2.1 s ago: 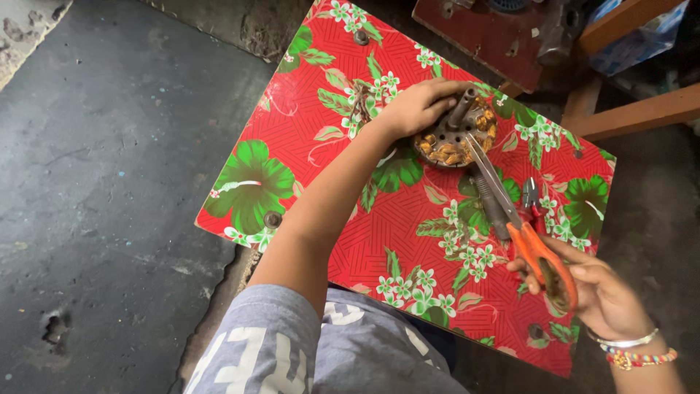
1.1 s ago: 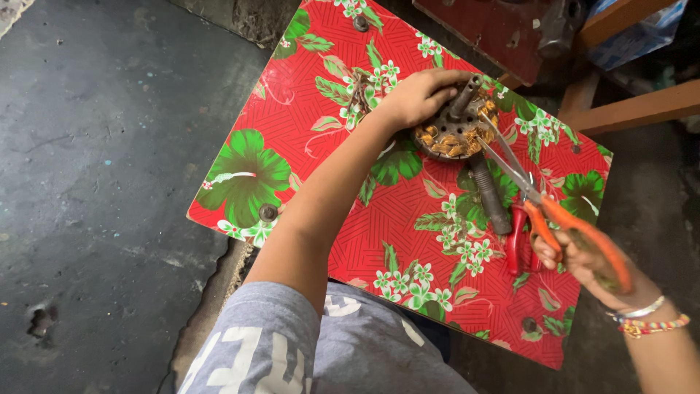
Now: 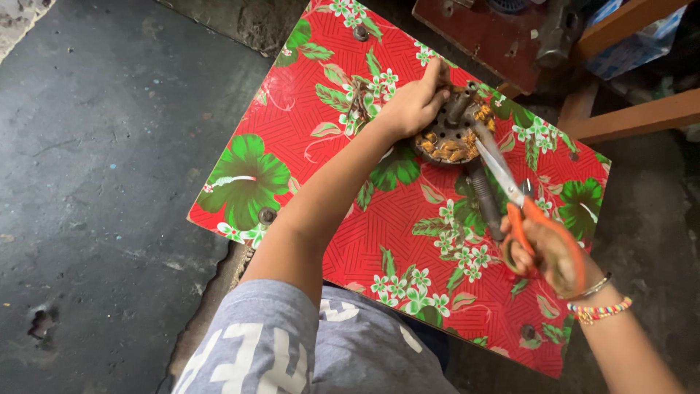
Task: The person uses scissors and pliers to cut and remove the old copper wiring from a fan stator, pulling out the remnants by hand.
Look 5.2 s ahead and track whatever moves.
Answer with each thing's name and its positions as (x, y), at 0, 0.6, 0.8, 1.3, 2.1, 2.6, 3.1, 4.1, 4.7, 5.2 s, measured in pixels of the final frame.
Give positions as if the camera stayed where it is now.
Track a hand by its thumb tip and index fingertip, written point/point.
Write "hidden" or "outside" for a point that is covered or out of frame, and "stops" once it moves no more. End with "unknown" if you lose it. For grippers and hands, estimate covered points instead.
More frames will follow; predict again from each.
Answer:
orange-handled scissors: (517, 199) (493, 196) (517, 229) (572, 206) (557, 191) stops
red-handled cutting pliers: (528, 192) (528, 192) (528, 192) (528, 192) (528, 173) (473, 132) (475, 133) (477, 147) (413, 80) (453, 163)
left hand: (444, 94)/(440, 68) (445, 94)/(442, 75) (446, 91)/(444, 71) (453, 102)/(451, 71) (459, 109)/(449, 81) (458, 106)/(446, 81) (460, 108)/(448, 79) (460, 103)/(453, 89) (455, 107)/(453, 93) (459, 108)/(453, 84)
right hand: (527, 216)/(504, 221) (486, 225)/(470, 216) (520, 268)/(503, 252) (567, 240)/(592, 231) (526, 239)/(514, 230) (514, 218)/(489, 212) (513, 206)/(505, 205) (500, 215)/(513, 188) (485, 229)/(471, 221) (473, 223)/(476, 227)

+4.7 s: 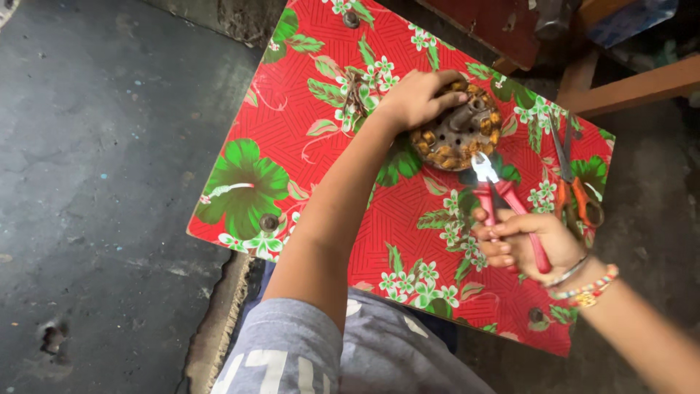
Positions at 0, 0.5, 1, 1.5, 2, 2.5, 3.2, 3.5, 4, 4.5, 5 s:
round fan stator with copper windings: (456, 127) (457, 125) (449, 112) (434, 91) (437, 84) (474, 85) (484, 87) (480, 86) stops
red-handled cutting pliers: (494, 194) (498, 197) (488, 173) (475, 145) (476, 134) (492, 136) (511, 155) (510, 159) (515, 148) (511, 150) (507, 150)
left hand: (464, 98)/(460, 81) (470, 100)/(462, 73) (532, 195)/(499, 185) (510, 156)/(484, 179) (508, 147)/(496, 161) (509, 160)/(498, 171) (469, 71)/(445, 46) (471, 65)/(450, 41) (469, 65)/(451, 41) (466, 64)/(448, 39) (465, 61)/(446, 38)
right hand: (501, 228)/(486, 219) (486, 218)/(488, 222) (474, 204)/(471, 200) (462, 169)/(462, 181) (465, 162)/(462, 168) (464, 161)/(457, 171) (505, 181)/(498, 172) (514, 195)/(489, 174) (523, 184)/(496, 163) (522, 186)/(497, 164) (498, 181)/(503, 165)

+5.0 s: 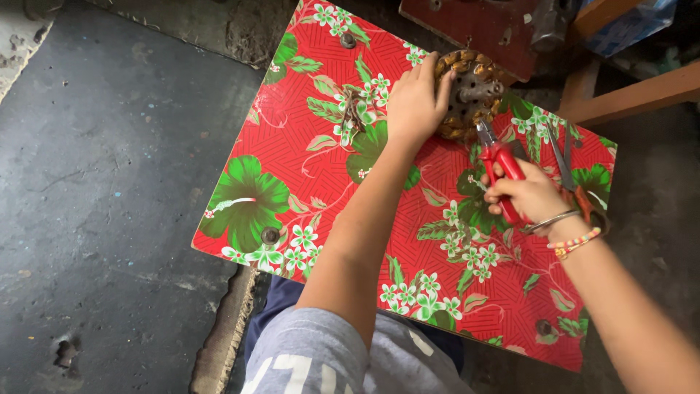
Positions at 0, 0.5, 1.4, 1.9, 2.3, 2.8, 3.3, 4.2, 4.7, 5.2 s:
orange-handled scissors: (568, 183) (568, 183) (579, 196) (608, 213) (614, 205) (546, 204) (531, 204) (528, 195) (499, 188) (507, 184)
red-handled cutting pliers: (498, 156) (491, 170) (479, 214) stops
left hand: (451, 74)/(432, 53) (456, 76)/(442, 64) (459, 77)/(444, 63) (456, 76)/(442, 61) (454, 75)/(439, 61) (454, 74)/(438, 59) (453, 74)/(439, 61) (454, 72)/(438, 58) (453, 73)/(442, 61) (453, 73)/(443, 63)
right hand: (491, 188)/(495, 172) (486, 216)/(487, 199) (568, 228)/(592, 207) (601, 251)/(608, 217) (585, 260)/(575, 218) (568, 234)/(537, 207) (559, 237)/(528, 207) (544, 229)/(526, 200) (503, 224)/(509, 181) (523, 213)/(501, 187)

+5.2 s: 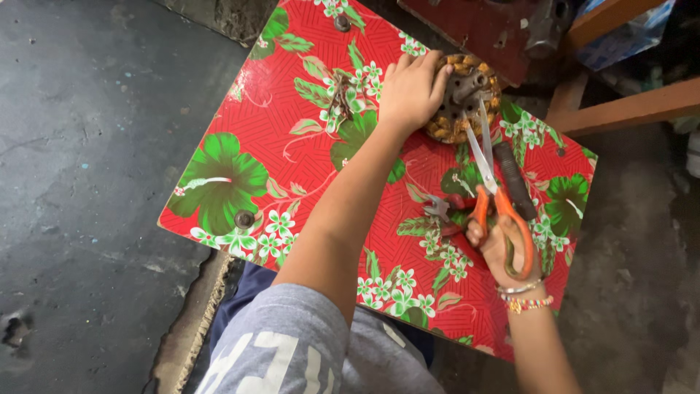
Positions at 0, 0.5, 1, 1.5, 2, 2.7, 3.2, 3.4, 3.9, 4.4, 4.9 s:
orange-handled scissors: (492, 187) (487, 169) (476, 147) (475, 148) (524, 145) (498, 196) (466, 157) (483, 181) (478, 189) (471, 155) (522, 230)
left hand: (448, 68)/(439, 57) (451, 74)/(441, 63) (454, 78)/(440, 69) (452, 79)/(440, 73) (451, 82)/(440, 73) (450, 78)/(439, 72) (452, 80)/(439, 71) (451, 78)/(439, 72) (451, 81)/(439, 72) (451, 80)/(439, 71) (447, 73)/(432, 60)
right hand: (505, 218)/(486, 190) (487, 193)/(479, 176) (477, 178)/(470, 168) (478, 176)/(470, 172) (548, 169)/(523, 165) (519, 226)/(497, 221) (483, 188)/(475, 186) (491, 216)/(485, 209) (489, 222)/(483, 220) (481, 191)/(483, 179) (536, 224)/(541, 197)

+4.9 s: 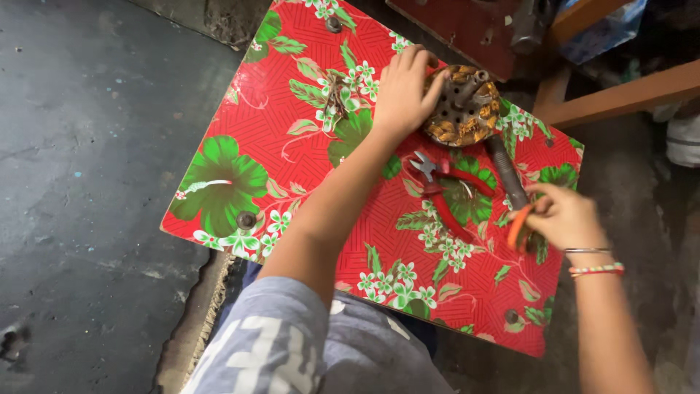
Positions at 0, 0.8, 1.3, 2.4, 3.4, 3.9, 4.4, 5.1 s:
round fan stator with copper windings: (460, 106) (473, 115) (475, 116) stops
orange-handled scissors: (525, 217) (603, 239) (603, 239) (603, 239) (592, 220) (581, 215) (622, 245) (601, 232)
left hand: (444, 73)/(429, 62) (470, 161)/(481, 142) (462, 159)/(471, 150) (471, 149)/(474, 136) (464, 140)/(468, 129) (452, 117)/(455, 106) (464, 88)/(451, 71) (466, 85)/(455, 86)
right hand: (535, 215)/(539, 189) (486, 163)/(498, 143) (486, 148)/(488, 139) (487, 142)/(509, 136) (530, 214)/(542, 204) (534, 227)/(555, 206) (587, 253)/(559, 221) (547, 246)/(529, 224)

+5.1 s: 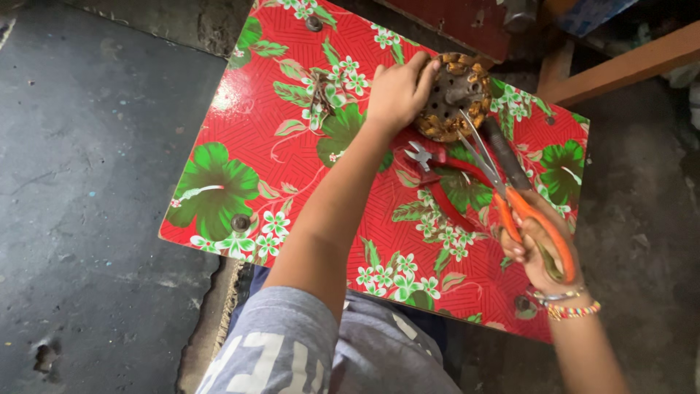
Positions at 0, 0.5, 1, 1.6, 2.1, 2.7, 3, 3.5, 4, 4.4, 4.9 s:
round fan stator with copper windings: (452, 98) (452, 99) (457, 87) (434, 87) (435, 86) (434, 91) stops
orange-handled scissors: (502, 190) (499, 195) (507, 174) (473, 182) (484, 144) (470, 136) (462, 132) (456, 142) (464, 134) (447, 149) (451, 144)
left hand: (435, 65)/(426, 67) (435, 64)/(425, 70) (434, 68)/(419, 65) (411, 50)/(405, 54) (426, 42)/(409, 61) (427, 47)/(412, 65) (425, 48)/(411, 67) (422, 47)/(408, 76) (422, 50)/(410, 74) (426, 48)/(417, 56) (427, 38)/(417, 57)
right hand: (527, 222)/(511, 201) (516, 230)/(505, 213) (525, 206)/(506, 185) (488, 220)/(476, 210) (533, 169)/(471, 166) (509, 177)/(451, 166) (499, 175)/(451, 158) (480, 189)/(456, 171) (495, 175)/(466, 158) (458, 187)/(440, 179) (477, 179)/(440, 173)

